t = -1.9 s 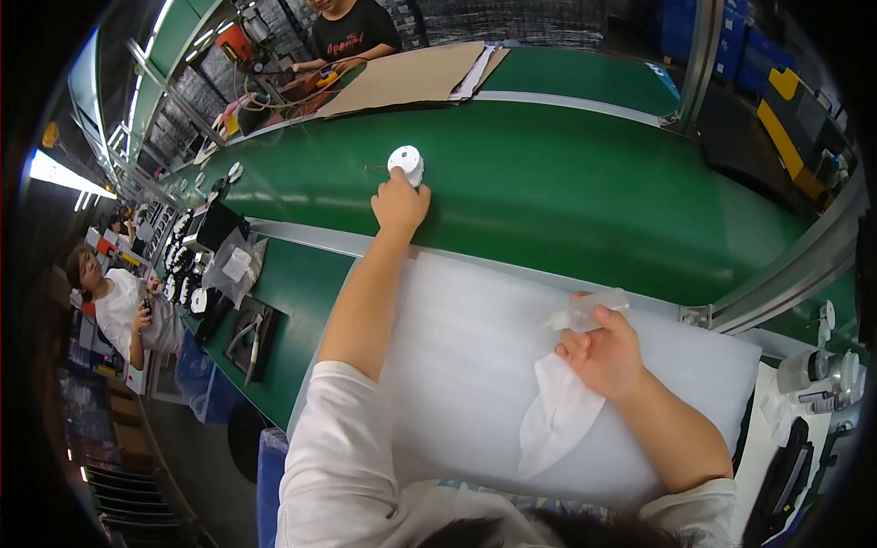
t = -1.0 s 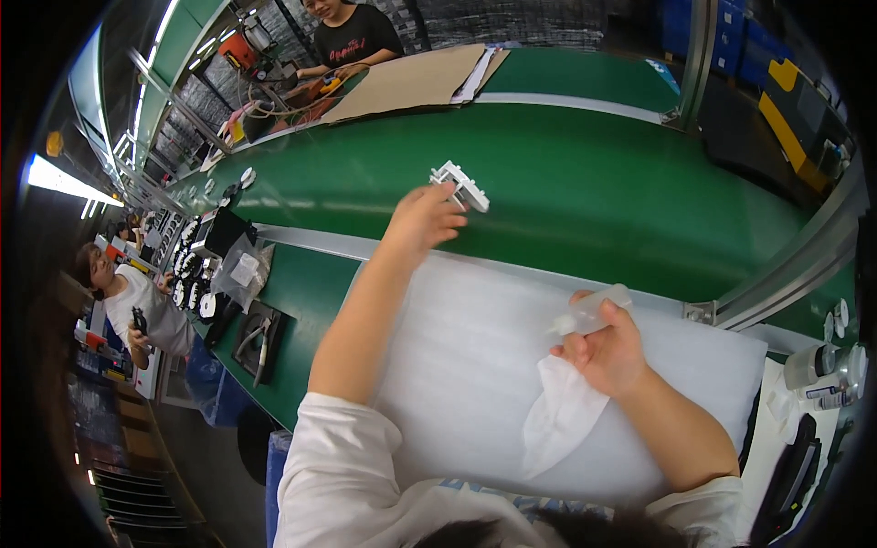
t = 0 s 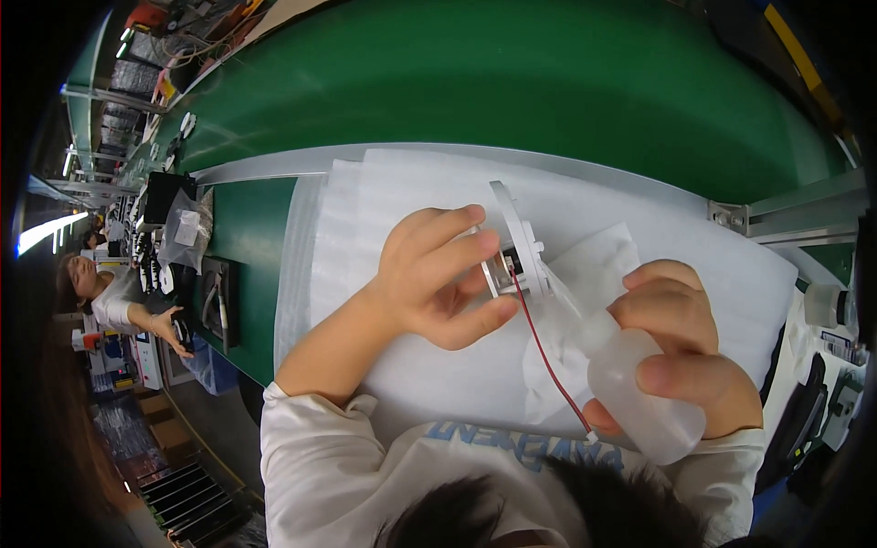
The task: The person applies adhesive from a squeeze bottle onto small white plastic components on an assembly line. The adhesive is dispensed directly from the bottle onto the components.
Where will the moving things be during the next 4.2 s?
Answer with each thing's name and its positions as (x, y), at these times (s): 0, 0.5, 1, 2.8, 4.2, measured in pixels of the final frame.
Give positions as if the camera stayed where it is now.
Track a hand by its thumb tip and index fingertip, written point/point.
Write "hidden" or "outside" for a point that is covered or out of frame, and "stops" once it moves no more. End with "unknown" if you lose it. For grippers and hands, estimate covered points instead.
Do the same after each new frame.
translucent adhesive squeeze bottle: (639, 386) (632, 374) (631, 377) (600, 387) (603, 383)
white plastic component with wire: (511, 247) (516, 251) (520, 256) (507, 236) (499, 233)
right hand: (576, 406)/(625, 371) (574, 386)/(611, 344) (571, 389)/(621, 346) (586, 364)/(590, 374) (587, 355)/(593, 368)

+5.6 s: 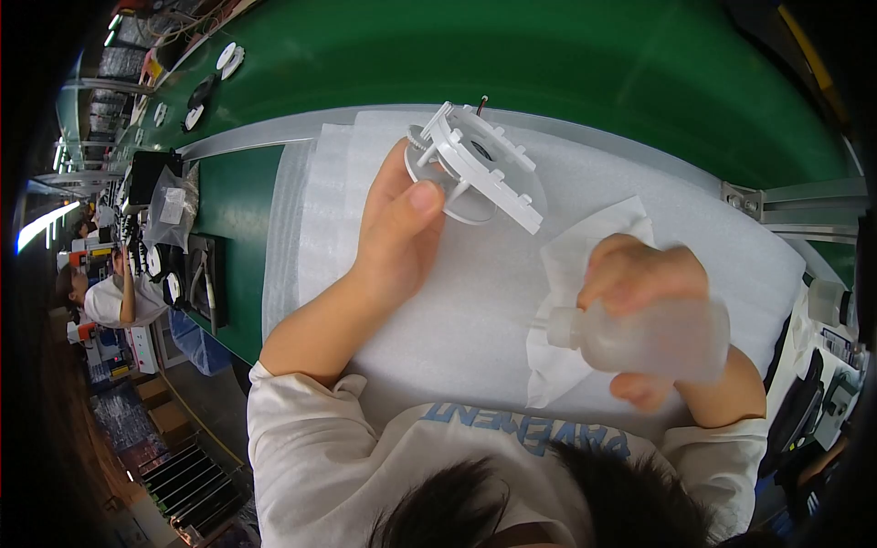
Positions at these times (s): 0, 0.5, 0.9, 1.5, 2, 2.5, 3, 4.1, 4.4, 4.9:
translucent adhesive squeeze bottle: (647, 338) (601, 237) (598, 228) (600, 214) (600, 195) (603, 190) (597, 187) (587, 189) (585, 193) (657, 244)
white plastic component with wire: (474, 167) (253, 68) (394, 24) (684, 62) stops
white plastic component with wire: (230, 59) (230, 59) (230, 59) (230, 59) (230, 59) (230, 59) (230, 59) (385, 15) outside (392, 129)
left hand: (427, 191)/(466, 137) (361, 82)/(341, 63) (453, 30)/(395, 33) (376, 40)/(350, 40) (359, 55)/(333, 58) (330, 49)/(300, 48) (338, 41)/(310, 38) (433, 20)/(382, 28) (450, 32)/(409, 6) (469, 185)/(389, 130)
right hand: (590, 380)/(592, 317) (622, 230)/(567, 245) (617, 229)/(561, 240) (612, 202)/(565, 223) (621, 162)/(579, 186) (616, 164)/(575, 185) (616, 165)/(569, 189) (599, 170)/(562, 183) (600, 180)/(559, 192) (658, 271)/(623, 211)

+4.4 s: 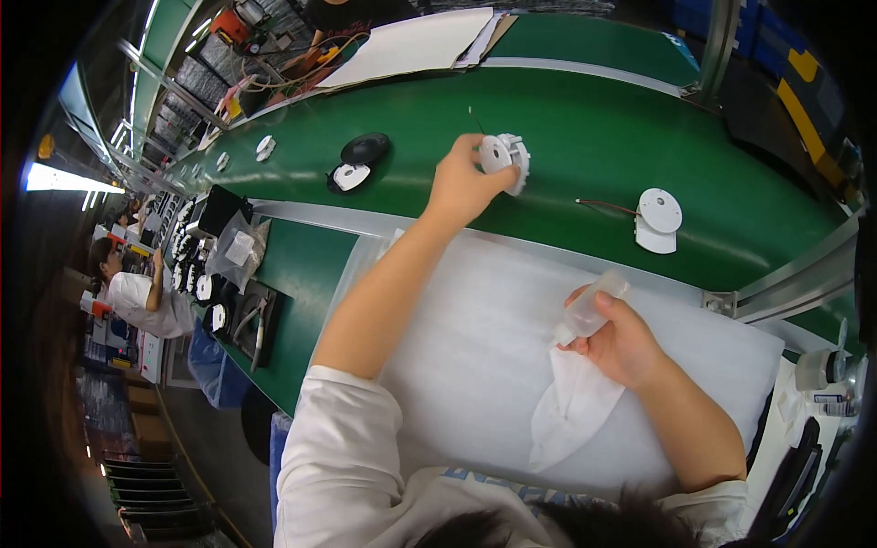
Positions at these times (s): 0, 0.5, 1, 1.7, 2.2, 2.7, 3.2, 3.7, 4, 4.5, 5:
translucent adhesive squeeze bottle: (592, 306) (637, 336) (631, 422) (626, 411) (629, 414) (615, 423) (608, 423) (609, 420) (613, 425) (609, 418) (608, 415)
white plastic component with wire: (504, 162) (505, 256) (538, 318) (542, 321) (546, 322) (540, 312) (539, 307) (541, 312) (540, 309) (537, 314) (536, 297)
left hand: (510, 174)/(481, 144) (512, 295)/(476, 250) (527, 344)/(538, 372) (528, 351)/(538, 370) (531, 350)/(544, 373) (523, 344)/(535, 351) (532, 339)/(531, 319) (533, 356)/(527, 293) (534, 355)/(515, 281) (531, 364)/(513, 286) (514, 329)/(509, 277)
right hand: (603, 296)/(574, 305) (636, 350)/(617, 316) (582, 466)/(643, 395) (582, 444)/(630, 378) (582, 445)/(633, 383) (577, 437)/(619, 398) (569, 445)/(616, 401) (566, 439)/(616, 399) (572, 444)/(620, 407) (571, 437)/(614, 394) (574, 430)/(613, 392)

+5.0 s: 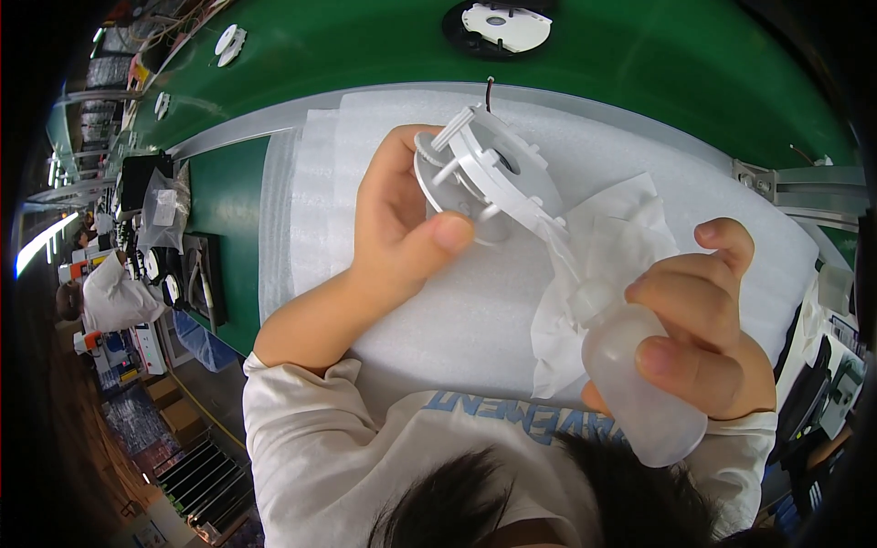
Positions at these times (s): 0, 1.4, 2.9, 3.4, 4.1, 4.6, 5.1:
translucent adhesive squeeze bottle: (640, 378) (626, 189) (634, 181) (723, 354) (661, 377) (658, 378) (647, 377)
white plastic component with wire: (488, 175) (404, 50) (822, 158) stops
white plastic component with wire: (230, 45) (230, 45) outside (453, 154) (512, 194) (515, 192) (506, 181)
left hand: (467, 230)/(456, 138) (429, 63)/(379, 39) outside (453, 202)/(423, 142) (485, 240)/(507, 246) (489, 239)/(515, 237) (502, 215)/(504, 208)
right hand: (584, 386)/(653, 352) (635, 190)/(588, 173) (655, 179)/(600, 165) (672, 426)/(749, 286) (614, 339)/(660, 351) (606, 335)/(657, 351) (586, 391)/(659, 359)

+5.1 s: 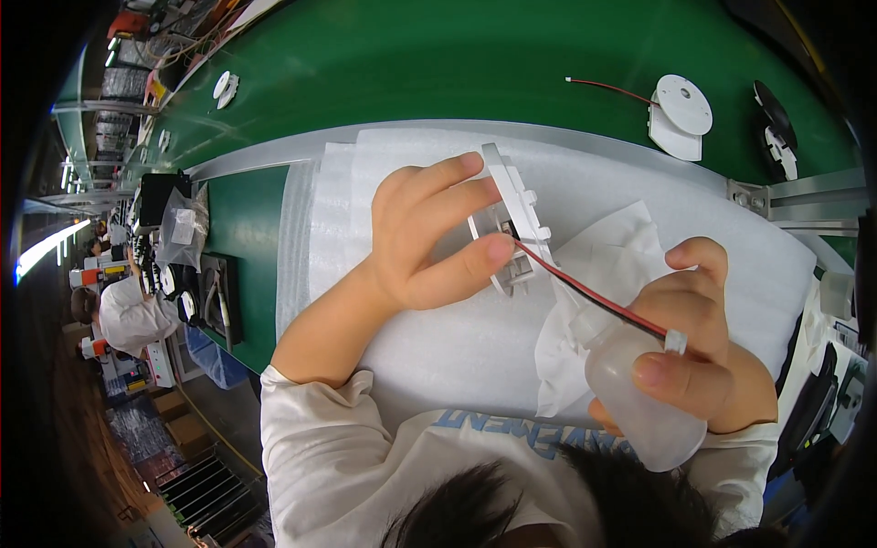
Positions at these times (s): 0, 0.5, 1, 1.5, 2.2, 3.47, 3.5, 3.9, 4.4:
translucent adhesive squeeze bottle: (641, 389) (635, 391) (645, 375) (644, 385) (640, 387) (612, 230) (616, 227) (616, 218) hidden
white plastic component with wire: (511, 222) (512, 211) (512, 213) (499, 210) (496, 207) (431, 89) (424, 81) (450, 75) (471, 76)
white plastic component with wire: (225, 89) (225, 89) (225, 89) (225, 89) (225, 89) (225, 89) (225, 89) (225, 89) (311, 30)
left hand: (510, 246)/(511, 241) (514, 259)/(488, 185) (515, 262)/(485, 173) (515, 274)/(470, 166) (495, 262)/(504, 172) (439, 102)/(413, 80) (432, 84)/(403, 74) (464, 64)/(392, 47) (350, 45)/(311, 43)
right hand: (586, 406)/(649, 371) (585, 401)/(646, 376) (592, 378)/(638, 348) (595, 399)/(655, 373) (590, 393)/(649, 370) (617, 260)/(579, 229) (613, 247)/(575, 225) (630, 219)/(583, 211) unknown

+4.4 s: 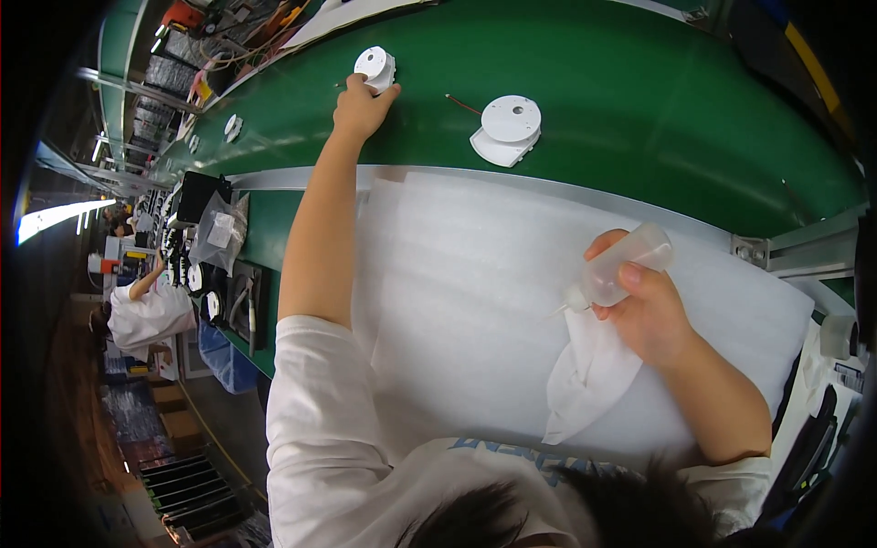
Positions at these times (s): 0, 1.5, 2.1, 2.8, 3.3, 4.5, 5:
translucent adhesive squeeze bottle: hidden (672, 405) (655, 404) (638, 407) (634, 405) stops
white plastic component with wire: (374, 70) (549, 266) (554, 271) (546, 259) (545, 257) (536, 251) (531, 240)
left hand: (401, 87)/(364, 77) (535, 298)/(538, 319) (540, 302)/(545, 327) (526, 286)/(536, 302) (534, 285)/(536, 271) (535, 322)/(506, 213) (503, 283)/(516, 203)

